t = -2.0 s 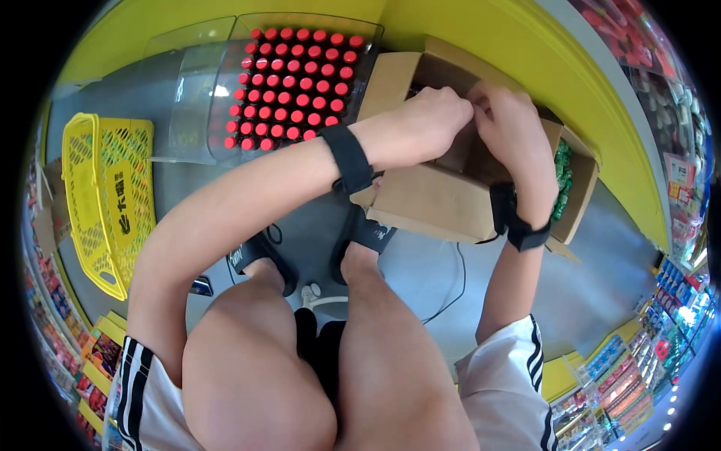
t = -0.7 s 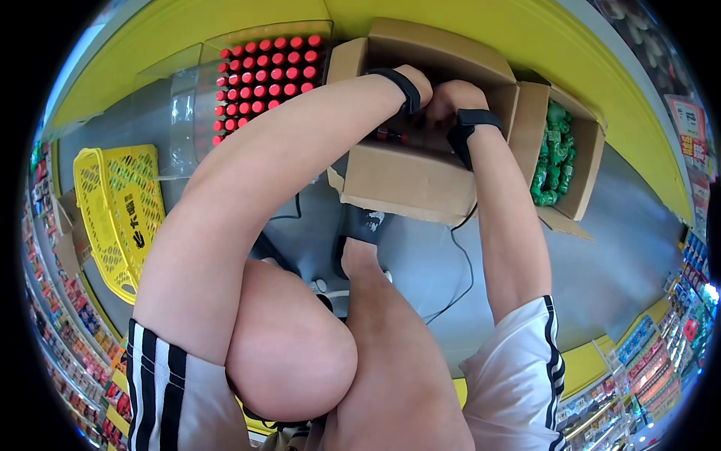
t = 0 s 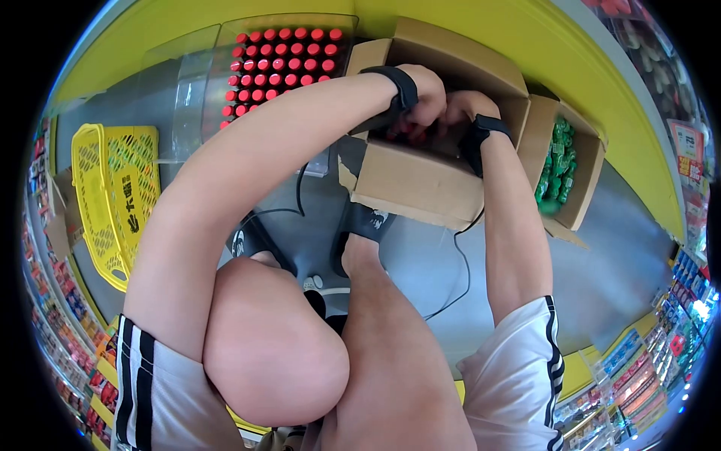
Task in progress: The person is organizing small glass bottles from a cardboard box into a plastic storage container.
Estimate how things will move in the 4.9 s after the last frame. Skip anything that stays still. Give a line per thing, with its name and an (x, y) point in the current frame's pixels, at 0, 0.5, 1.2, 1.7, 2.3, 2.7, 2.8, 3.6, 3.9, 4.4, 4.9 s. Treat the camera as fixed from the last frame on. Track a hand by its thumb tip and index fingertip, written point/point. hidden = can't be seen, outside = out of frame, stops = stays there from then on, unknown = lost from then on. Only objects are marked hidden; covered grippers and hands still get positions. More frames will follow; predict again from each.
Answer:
small dark bottle with red cap: hidden (429, 117) (402, 107) (329, 91) (291, 86) (293, 92) (290, 97) (292, 120) (289, 140) (295, 147) (302, 147)
left hand: (403, 121)/(410, 137) (412, 111)/(412, 111) (380, 108)/(383, 96) (311, 95)/(317, 84) (294, 89)/(303, 69) (303, 110)/(301, 83) (303, 115)/(303, 90) (290, 137)/(293, 115) (291, 158)/(285, 133) (299, 159)/(293, 136) (301, 168)/(293, 142)
right hand: (442, 135)/(434, 123) (443, 130)/(432, 107) (429, 126)/(422, 96) (353, 103)/(347, 85) (307, 109)/(313, 84) (309, 92)/(309, 76) (305, 89)/(304, 74) (290, 124)/(291, 108) (288, 144)/(288, 127) (292, 152)/(295, 140) (300, 150)/(301, 140)

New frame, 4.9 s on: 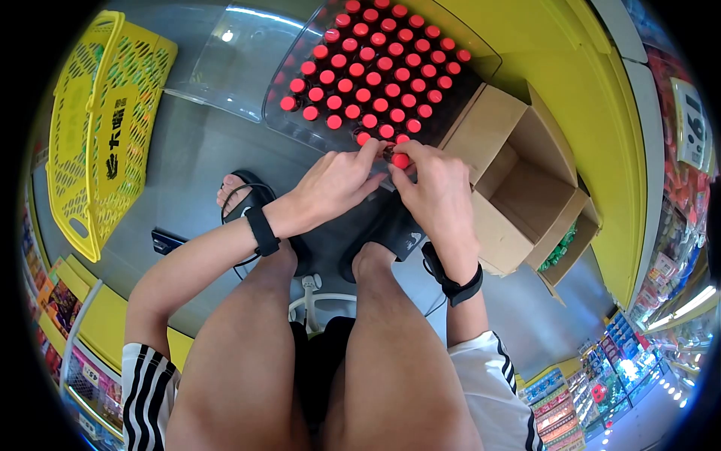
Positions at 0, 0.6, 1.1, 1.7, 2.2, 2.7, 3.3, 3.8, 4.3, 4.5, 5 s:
left hand: (376, 175)/(378, 144) (380, 175)/(368, 169) (380, 194)/(374, 160) (376, 192)/(372, 166) (371, 190)/(369, 162) (368, 188)/(374, 160) (365, 189)/(372, 170) (432, 198)/(432, 188) (500, 183)/(502, 177) (521, 184)/(518, 181) (508, 162)/(504, 156)
right hand: (397, 163)/(403, 152) (391, 161)/(392, 149) (391, 160)/(394, 148) (391, 159)/(395, 147) (391, 159)/(393, 145) (390, 160)/(394, 145) (397, 161)/(399, 149) (460, 149)/(461, 140) (529, 176)/(530, 168) (539, 172)/(536, 161) (515, 163)/(509, 142)

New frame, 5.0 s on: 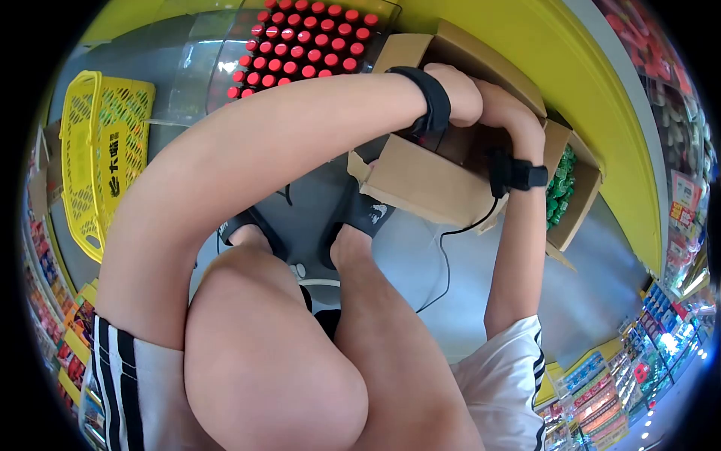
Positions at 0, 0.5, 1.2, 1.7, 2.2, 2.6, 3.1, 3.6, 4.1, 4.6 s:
small dark bottle with red cap: hidden hidden hidden hidden (462, 101) (462, 107) (426, 102) (334, 103) (268, 121) (270, 128)
left hand: (447, 105)/(449, 104) (426, 96)/(432, 95) (436, 110)/(437, 106) (438, 121)/(453, 119) (430, 106)/(445, 87) (426, 122)/(441, 91) (397, 123)/(396, 93) (328, 126)/(319, 93) (271, 140)/(264, 113) (270, 142)/(263, 116)
right hand: (460, 106)/(454, 88) (437, 95)/(437, 87) (444, 103)/(441, 99) (472, 108)/(463, 89) (445, 112)/(453, 100) (447, 108)/(455, 89) (429, 96)/(440, 77) (326, 104)/(323, 82) (258, 128)/(253, 110) (263, 135)/(265, 122)

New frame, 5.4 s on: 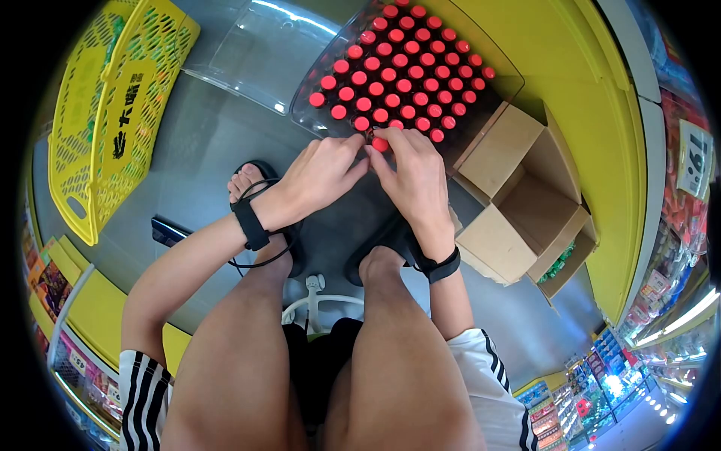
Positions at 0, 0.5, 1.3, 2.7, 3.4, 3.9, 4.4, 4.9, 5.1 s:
left hand: (365, 157)/(356, 147) (367, 160)/(359, 151) (370, 160)/(357, 149) (371, 159)/(349, 139) (383, 166)/(371, 165) (383, 168)/(376, 163) stops
right hand: (372, 146)/(381, 131) (372, 142)/(384, 130) (379, 143)/(379, 132) (378, 141)/(383, 129) (396, 153)/(404, 139) stops

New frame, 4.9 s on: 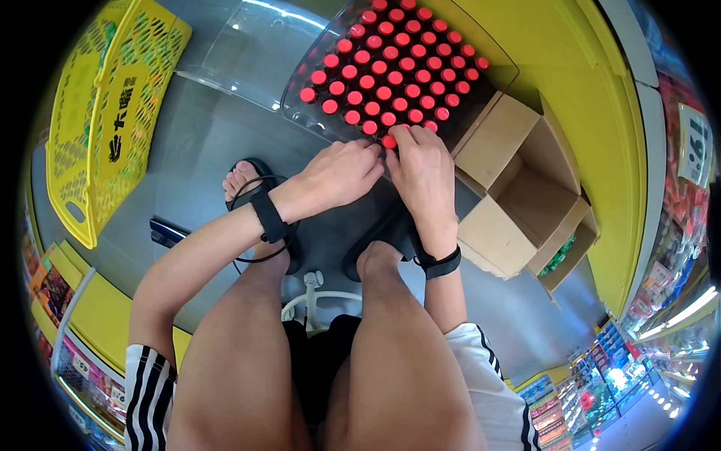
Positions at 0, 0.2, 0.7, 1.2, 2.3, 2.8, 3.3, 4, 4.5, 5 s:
small dark bottle with red cap: hidden hidden hidden (509, 201) hidden hidden hidden (524, 182) (541, 194) (496, 175)
left hand: (378, 161)/(369, 159) (376, 160)/(373, 155) (398, 171)/(399, 161) (501, 190)/(503, 184) (490, 167)/(487, 165) (465, 162)/(467, 168) (485, 175)/(482, 179) (483, 181)/(491, 181) (512, 200)/(555, 199) (465, 184)/(484, 155)
right hand: (394, 148)/(398, 136) (393, 149)/(397, 133) (420, 161)/(423, 144) (535, 185)/(537, 180) (495, 176)/(491, 176) (497, 170)/(490, 171) (496, 166)/(493, 164) (525, 183)/(519, 177) (551, 201)/(552, 188) (501, 184)/(517, 163)

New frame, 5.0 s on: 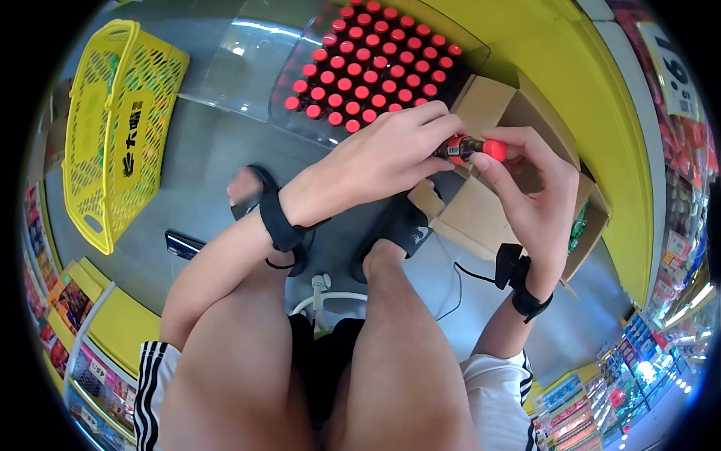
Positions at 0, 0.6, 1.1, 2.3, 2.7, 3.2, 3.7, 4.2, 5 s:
small dark bottle with red cap: (469, 149) (365, 129) (334, 125) (318, 133) (317, 132) (319, 133) stops
left hand: (444, 165)/(458, 133) (364, 144)/(364, 115) (329, 137)/(325, 106) (314, 144)/(309, 121) (316, 144)/(313, 122) (318, 145)/(316, 123) stops
right hand: (473, 155)/(486, 132) (371, 135)/(371, 110) (337, 133)/(333, 110) (324, 137)/(324, 125) (327, 138)/(327, 128) (329, 138)/(331, 127) (326, 132)/(330, 125) (322, 131)/(323, 122) (341, 137)/(337, 127)

